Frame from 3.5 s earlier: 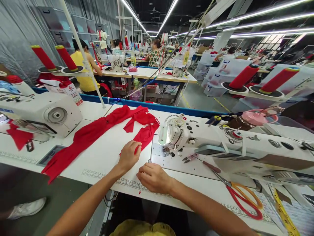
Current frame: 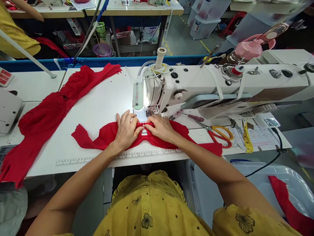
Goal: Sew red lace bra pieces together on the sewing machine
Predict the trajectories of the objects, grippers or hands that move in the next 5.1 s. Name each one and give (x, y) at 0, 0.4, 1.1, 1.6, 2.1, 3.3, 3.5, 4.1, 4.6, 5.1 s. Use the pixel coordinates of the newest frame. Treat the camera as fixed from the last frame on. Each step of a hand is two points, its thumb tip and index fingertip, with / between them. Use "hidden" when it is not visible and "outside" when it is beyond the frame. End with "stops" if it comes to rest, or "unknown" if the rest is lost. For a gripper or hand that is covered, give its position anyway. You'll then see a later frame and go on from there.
left hand: (141, 126)/(139, 124) (143, 133)/(144, 130) (142, 138)/(142, 127) (142, 142)/(141, 125) (136, 149)/(138, 140) (133, 154)/(132, 141) (132, 156)/(133, 144) (139, 156)/(139, 145) (131, 157)/(133, 148) (129, 152)/(134, 148)
right hand: (146, 124)/(148, 125) (149, 131)/(144, 127) (146, 142)/(145, 121) (147, 143)/(145, 121) (148, 134)/(144, 134) (146, 139)/(141, 142) (148, 140)/(141, 143) (155, 147)/(153, 144) (168, 147)/(163, 145) (176, 144)/(166, 143)

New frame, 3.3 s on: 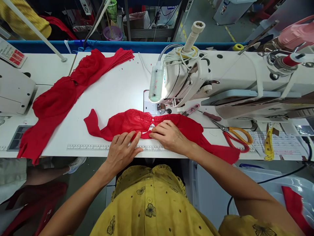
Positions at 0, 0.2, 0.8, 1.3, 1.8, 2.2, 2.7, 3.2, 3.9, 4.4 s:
red lace bra piece: (152, 125) (153, 125) (154, 126) (154, 125) (155, 126) (163, 149) (155, 143) (153, 143) (150, 143) (149, 144)
left hand: (141, 147)/(141, 133) (140, 149)/(142, 137) (148, 149)/(148, 139) (139, 150)/(142, 141) (137, 145)/(143, 141) (137, 134)/(140, 137) (139, 133)/(141, 128) (139, 129)/(141, 129) (137, 129)/(141, 131) (133, 135)/(139, 136)
right hand: (156, 133)/(150, 136) (158, 135)/(151, 136) (166, 143)/(163, 139) (179, 145)/(173, 142) (188, 142)/(178, 140) (197, 128)/(187, 124) (180, 123)/(174, 120) (154, 141)/(157, 143) (154, 136)/(155, 140) (155, 137)/(155, 140)

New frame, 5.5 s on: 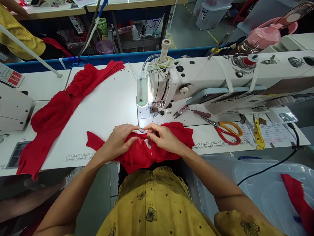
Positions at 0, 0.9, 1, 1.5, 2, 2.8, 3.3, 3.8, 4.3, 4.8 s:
red lace bra piece: (147, 146) (150, 148) (148, 152) (153, 140) (133, 133) (146, 135) stops
left hand: (136, 136)/(141, 130) (131, 146)/(128, 141) (127, 146)/(121, 146) (142, 163)/(135, 167) (142, 158)/(141, 154) (140, 144)/(144, 141) (139, 144)/(143, 140) (139, 148)/(142, 139) stops
right hand: (149, 134)/(143, 132) (180, 134)/(176, 134) (186, 141)/(189, 140) (211, 132)/(201, 136) (133, 154)/(121, 154) (152, 143)/(148, 142) (155, 139)/(149, 141) (158, 146)/(150, 140) stops

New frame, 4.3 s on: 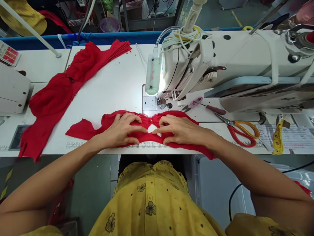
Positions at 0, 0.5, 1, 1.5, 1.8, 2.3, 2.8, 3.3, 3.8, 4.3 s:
left hand: (141, 142)/(146, 132) (140, 141)/(146, 133) (138, 140)/(144, 134) (139, 142)/(145, 133) (139, 141)/(145, 133) (139, 142)/(145, 132) (139, 142)/(145, 132) (138, 142)/(145, 132) (143, 141)/(149, 134) (161, 155)/(164, 144)
right hand: (163, 141)/(154, 134) (163, 141)/(155, 134) (164, 142)/(156, 135) (165, 143)/(155, 134) (165, 144)/(155, 134) (165, 144)/(154, 134) (166, 144)/(156, 135) (165, 144)/(155, 135) (179, 139)/(170, 133) (165, 140)/(163, 145)

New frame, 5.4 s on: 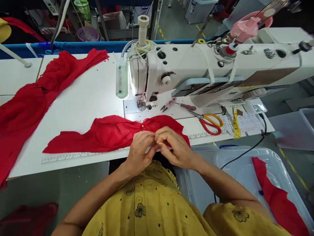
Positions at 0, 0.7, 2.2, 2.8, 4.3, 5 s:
red lace bra piece: (140, 130) (142, 129) (141, 131) (138, 132) (132, 130) (133, 129)
pink thread snips: (169, 104) (166, 104) (154, 137) (160, 138) (172, 103) (173, 102)
left hand: (156, 144)/(158, 142) (137, 128)/(140, 126) (136, 128)/(140, 128) (130, 140)/(132, 127) unknown
right hand: (161, 141)/(161, 145) (176, 105)/(168, 102) (152, 140)/(159, 141) (167, 139)/(163, 134) (170, 106)/(174, 103) (137, 144)/(132, 140)

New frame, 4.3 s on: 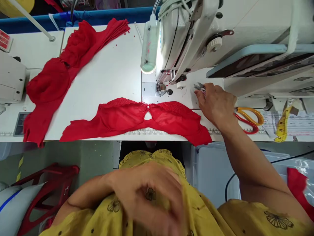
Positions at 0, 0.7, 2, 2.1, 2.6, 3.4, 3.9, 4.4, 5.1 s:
red lace bra piece: (148, 115) (148, 114) (144, 118) (151, 112) (155, 113) stops
right hand: (197, 91)/(203, 88) (153, 129)/(148, 125) (218, 118)/(210, 122) (206, 113)/(205, 107) (165, 124)/(162, 121) (166, 122)/(167, 121) (160, 122)/(154, 122) (156, 117)/(155, 120) (178, 95)/(177, 101)

